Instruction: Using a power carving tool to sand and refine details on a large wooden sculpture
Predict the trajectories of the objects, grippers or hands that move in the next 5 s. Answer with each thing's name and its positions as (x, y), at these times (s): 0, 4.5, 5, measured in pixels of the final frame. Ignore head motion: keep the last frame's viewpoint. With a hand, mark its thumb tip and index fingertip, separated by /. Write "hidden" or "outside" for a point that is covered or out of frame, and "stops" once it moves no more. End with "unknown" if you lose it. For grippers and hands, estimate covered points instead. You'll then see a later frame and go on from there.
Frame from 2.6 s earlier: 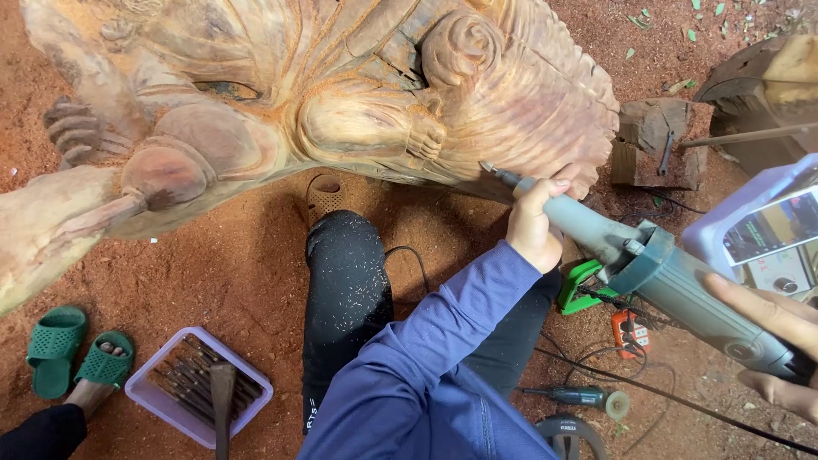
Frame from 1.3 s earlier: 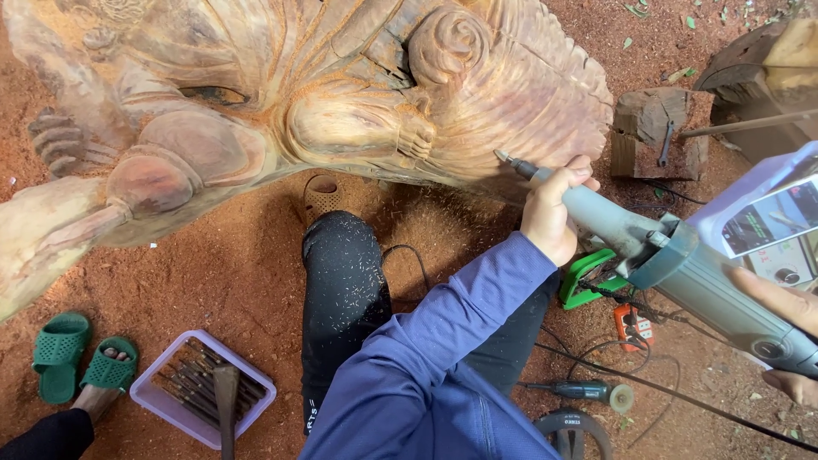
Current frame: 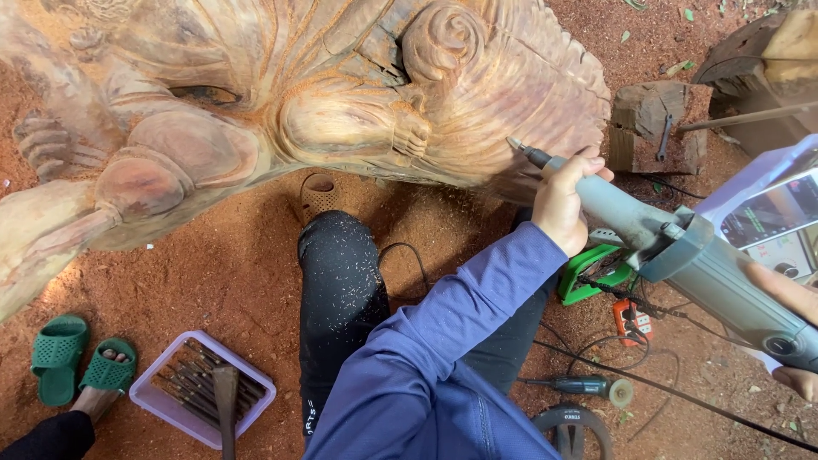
teal and gray power carving grinder: (679, 250) (711, 233) (518, 239)
left hand: (600, 161)/(598, 148) (638, 136)/(638, 149) (566, 146)/(546, 150)

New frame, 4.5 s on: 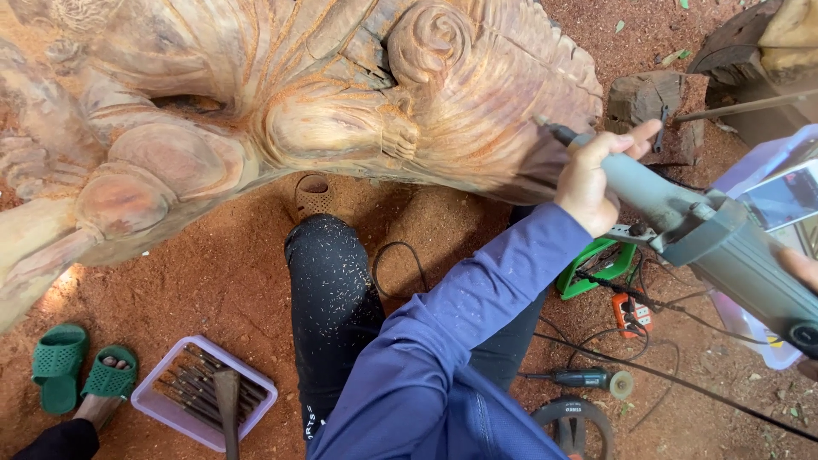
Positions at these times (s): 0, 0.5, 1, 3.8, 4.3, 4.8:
teal and gray power carving grinder: (707, 231) (514, 239) (476, 274) (654, 259) (667, 257) (675, 279)
left hand: (632, 135)/(633, 147) (560, 146)/(540, 150) (484, 168)/(480, 161) (572, 176)/(573, 155) (586, 168)/(583, 148) (620, 172)/(635, 159)

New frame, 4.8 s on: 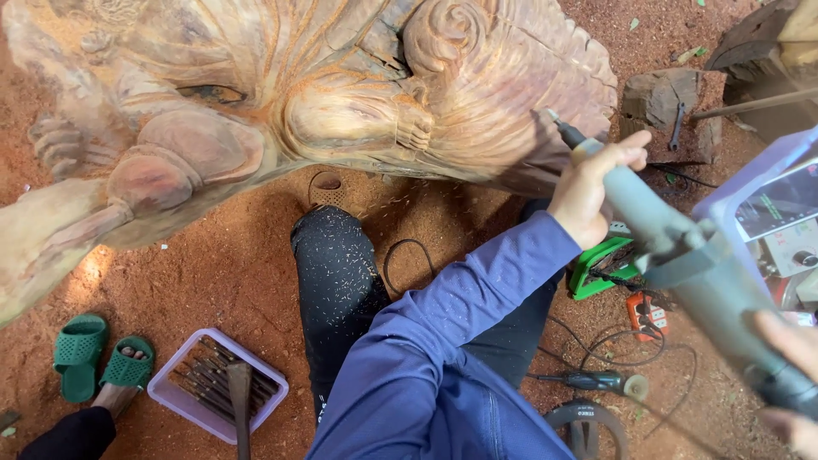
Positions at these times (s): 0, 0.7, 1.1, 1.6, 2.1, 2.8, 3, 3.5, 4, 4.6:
teal and gray power carving grinder: (688, 262) (488, 291) (497, 295) (534, 300) (539, 294) (492, 268) (502, 273) (521, 276) (548, 292) (529, 276)
left hand: (630, 153)/(646, 141) (483, 214)/(491, 185) (495, 211)/(497, 185) (536, 210)/(538, 190) (555, 221)/(554, 193) (491, 206)/(493, 190) (503, 209)/(499, 197) (537, 206)/(533, 207) (547, 217)/(551, 213) (496, 195)/(504, 195)

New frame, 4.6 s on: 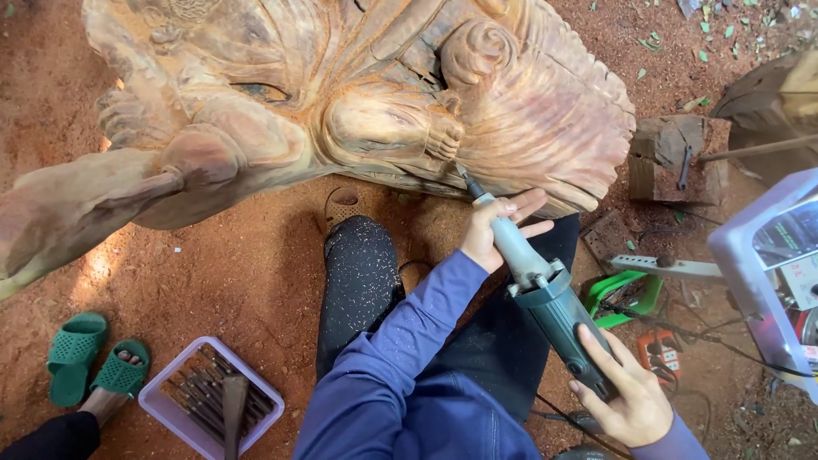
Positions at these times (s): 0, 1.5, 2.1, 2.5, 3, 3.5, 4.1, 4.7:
teal and gray power carving grinder: (543, 289) (556, 288) (574, 288) (587, 287) (596, 287) (607, 286) (625, 285) (642, 286)
left hand: (512, 208)/(521, 208) (522, 206)/(527, 200) (534, 205)/(535, 200) (542, 205)/(539, 203) (549, 205)/(541, 205) (558, 206)/(560, 199) (570, 203)/(571, 199) (585, 202)/(586, 206)
right hand: (575, 384)/(583, 328) (597, 391)/(603, 326) (625, 395)/(628, 322) (645, 394)/(642, 322) (656, 394)/(652, 320) (671, 398)/(667, 321) (698, 394)/(693, 315) (716, 400)/(710, 317)

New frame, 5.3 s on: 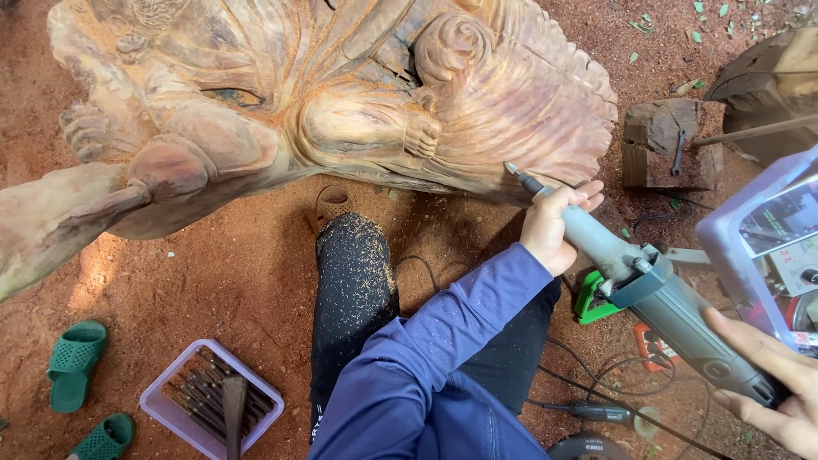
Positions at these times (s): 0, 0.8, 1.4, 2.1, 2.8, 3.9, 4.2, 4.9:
teal and gray power carving grinder: (642, 282) (662, 283) (536, 288) (547, 284) (615, 275) (659, 277) (669, 276) (681, 275)
left hand: (582, 197)/(584, 201) (602, 196)/(607, 185) (497, 208)/(496, 212) (505, 199)/(506, 197) (548, 192)/(556, 182) (585, 192)/(597, 179) (592, 191)/(599, 179) (604, 186)/(609, 177)
right hand: (717, 398)/(712, 311) (738, 405)/(733, 315) (578, 399)/(581, 331) (598, 399)/(597, 321) (704, 390)/(683, 296) (763, 399)/(738, 300) (768, 398)/(748, 302) (781, 399)/(759, 298)

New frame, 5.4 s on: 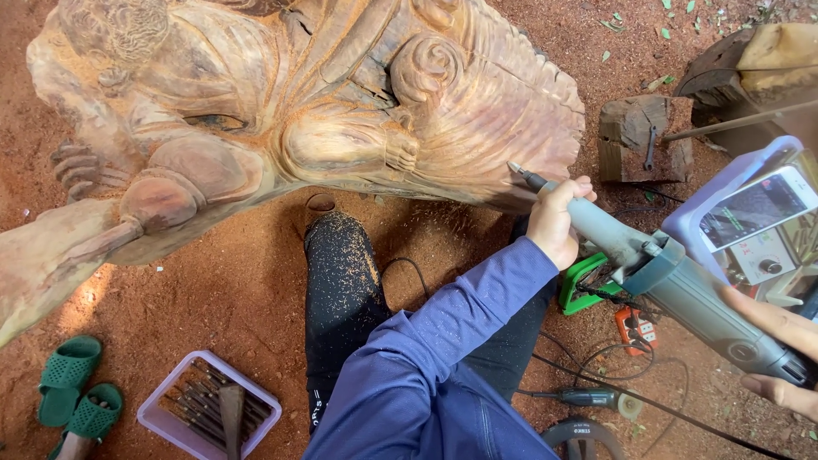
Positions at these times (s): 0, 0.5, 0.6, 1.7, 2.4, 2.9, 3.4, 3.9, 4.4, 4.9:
teal and gray power carving grinder: (654, 267) (661, 264) (667, 264) (465, 292) (467, 295) (474, 306) (466, 298) (486, 303) (475, 286) (490, 293)
left hand: (585, 186)/(588, 179) (595, 179)/(595, 177) (604, 177)/(606, 176) (459, 225)/(462, 204) (463, 226)/(463, 204) (478, 237)/(469, 218) (466, 227)/(462, 205) (499, 234)/(493, 217) (470, 228)/(475, 207) (493, 232)/(495, 214)
right hand: (746, 380)/(726, 289) (752, 381)/(736, 286) (752, 387)/(742, 293) (473, 357)/(495, 307) (472, 360)/(496, 311) (474, 373)/(503, 324) (470, 372)/(496, 318) (483, 375)/(515, 326) (485, 349)/(503, 302) (492, 355)/(516, 306)

